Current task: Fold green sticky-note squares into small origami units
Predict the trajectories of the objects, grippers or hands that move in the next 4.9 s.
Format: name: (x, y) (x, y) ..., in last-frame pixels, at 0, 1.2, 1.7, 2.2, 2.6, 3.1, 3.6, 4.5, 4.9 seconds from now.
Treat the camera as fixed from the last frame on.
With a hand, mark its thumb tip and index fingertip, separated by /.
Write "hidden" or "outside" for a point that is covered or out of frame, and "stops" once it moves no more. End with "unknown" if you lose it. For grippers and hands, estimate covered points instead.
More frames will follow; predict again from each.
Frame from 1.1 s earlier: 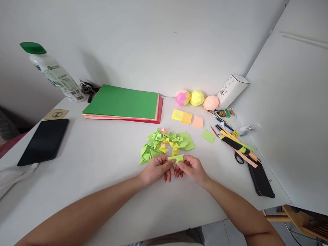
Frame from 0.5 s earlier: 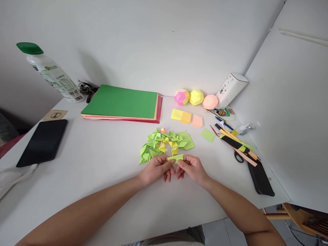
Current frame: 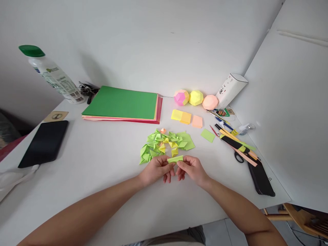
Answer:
green sticky-note square: (176, 159) (176, 158) (176, 158) (177, 164) (174, 160) (178, 161) (177, 161) (179, 164) (179, 167)
right hand: (179, 161)/(180, 167) (179, 161)/(179, 166) (179, 161)/(180, 166) (178, 170)/(179, 170) (185, 161)/(185, 162) (180, 164)/(181, 166) (179, 167)/(178, 168) (184, 164)/(183, 165) (181, 164)/(181, 167)

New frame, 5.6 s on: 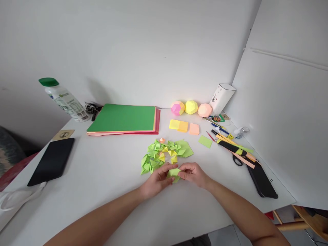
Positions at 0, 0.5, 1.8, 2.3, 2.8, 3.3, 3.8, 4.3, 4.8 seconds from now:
left hand: (176, 178)/(179, 166) (176, 178)/(182, 174) (177, 178)/(180, 183) (178, 178)/(174, 188) (176, 176)/(178, 180) (176, 174)/(177, 179) (177, 176)/(176, 170) (175, 173)/(175, 173) (174, 171)/(173, 174)

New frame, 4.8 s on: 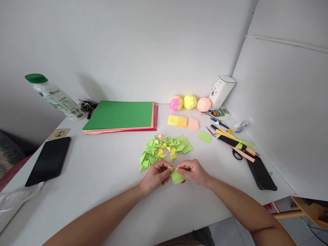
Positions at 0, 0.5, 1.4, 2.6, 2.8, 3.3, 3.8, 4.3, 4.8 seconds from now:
right hand: (178, 170)/(175, 172) (178, 170)/(175, 172) (177, 172)/(175, 174) (179, 167)/(178, 170) (179, 168)/(179, 172) (178, 169)/(179, 169) (180, 164)/(182, 167) (176, 171)/(178, 173) (175, 171)/(178, 171)

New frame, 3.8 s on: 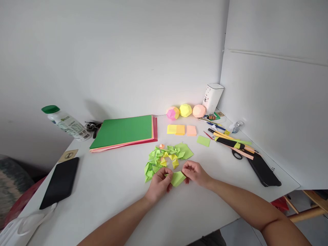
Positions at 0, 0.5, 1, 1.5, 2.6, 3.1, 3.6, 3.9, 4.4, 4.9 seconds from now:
green sticky-note square: (177, 178) (178, 182) (178, 183) (180, 184) (181, 179) (183, 182) (179, 184) (179, 178) stops
left hand: (174, 171)/(171, 176) (178, 176)/(175, 180) (179, 175)/(176, 179) (179, 177)/(176, 182) (177, 174)/(173, 170) (176, 177)/(173, 172) (174, 176)/(173, 176) (176, 180)/(179, 173) (177, 179)/(179, 169) (178, 179)/(182, 175)
right hand: (182, 169)/(185, 172) (179, 176)/(181, 179) (178, 177)/(181, 177) (181, 179)/(183, 179) (181, 172)/(182, 172) (182, 171)/(184, 176) (181, 183)/(182, 180) (180, 179)/(186, 179) (180, 178)/(185, 178) (181, 178)/(185, 175)

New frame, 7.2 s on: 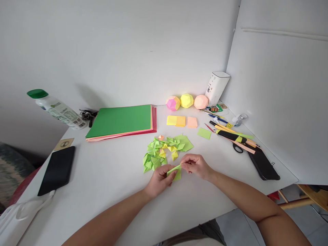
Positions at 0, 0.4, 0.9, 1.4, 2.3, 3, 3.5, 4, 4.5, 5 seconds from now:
left hand: (177, 171)/(178, 174) (176, 170)/(179, 173) (177, 169)/(177, 170) (176, 168)/(177, 171) (175, 169)/(176, 172) (174, 171)/(173, 175) (176, 174)/(175, 177) (171, 168)/(168, 173) (175, 171)/(174, 176) (174, 168)/(171, 170)
right hand: (182, 165)/(183, 167) (185, 162)/(180, 164) (181, 166)/(180, 167) (181, 169)/(177, 169) (180, 169)/(178, 170) (179, 171)/(179, 174) (179, 175)/(179, 176) (185, 162)/(184, 164) (181, 171)/(182, 174) (182, 167)/(181, 167)

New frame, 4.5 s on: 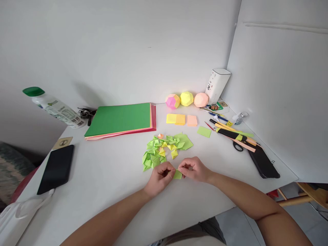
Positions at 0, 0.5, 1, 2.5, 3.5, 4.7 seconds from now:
green sticky-note square: (177, 174) (179, 169) (178, 163) (178, 168) (178, 167) (176, 166)
left hand: (175, 170)/(174, 175) (174, 166)/(171, 168) (177, 170)/(172, 173) (176, 168)/(172, 171) (171, 162)/(169, 171) (175, 168)/(168, 166)
right hand: (181, 170)/(182, 172) (181, 165)/(180, 166) (180, 165)/(183, 167) (183, 164)/(178, 161) (182, 163)/(184, 165) (180, 168)/(184, 169)

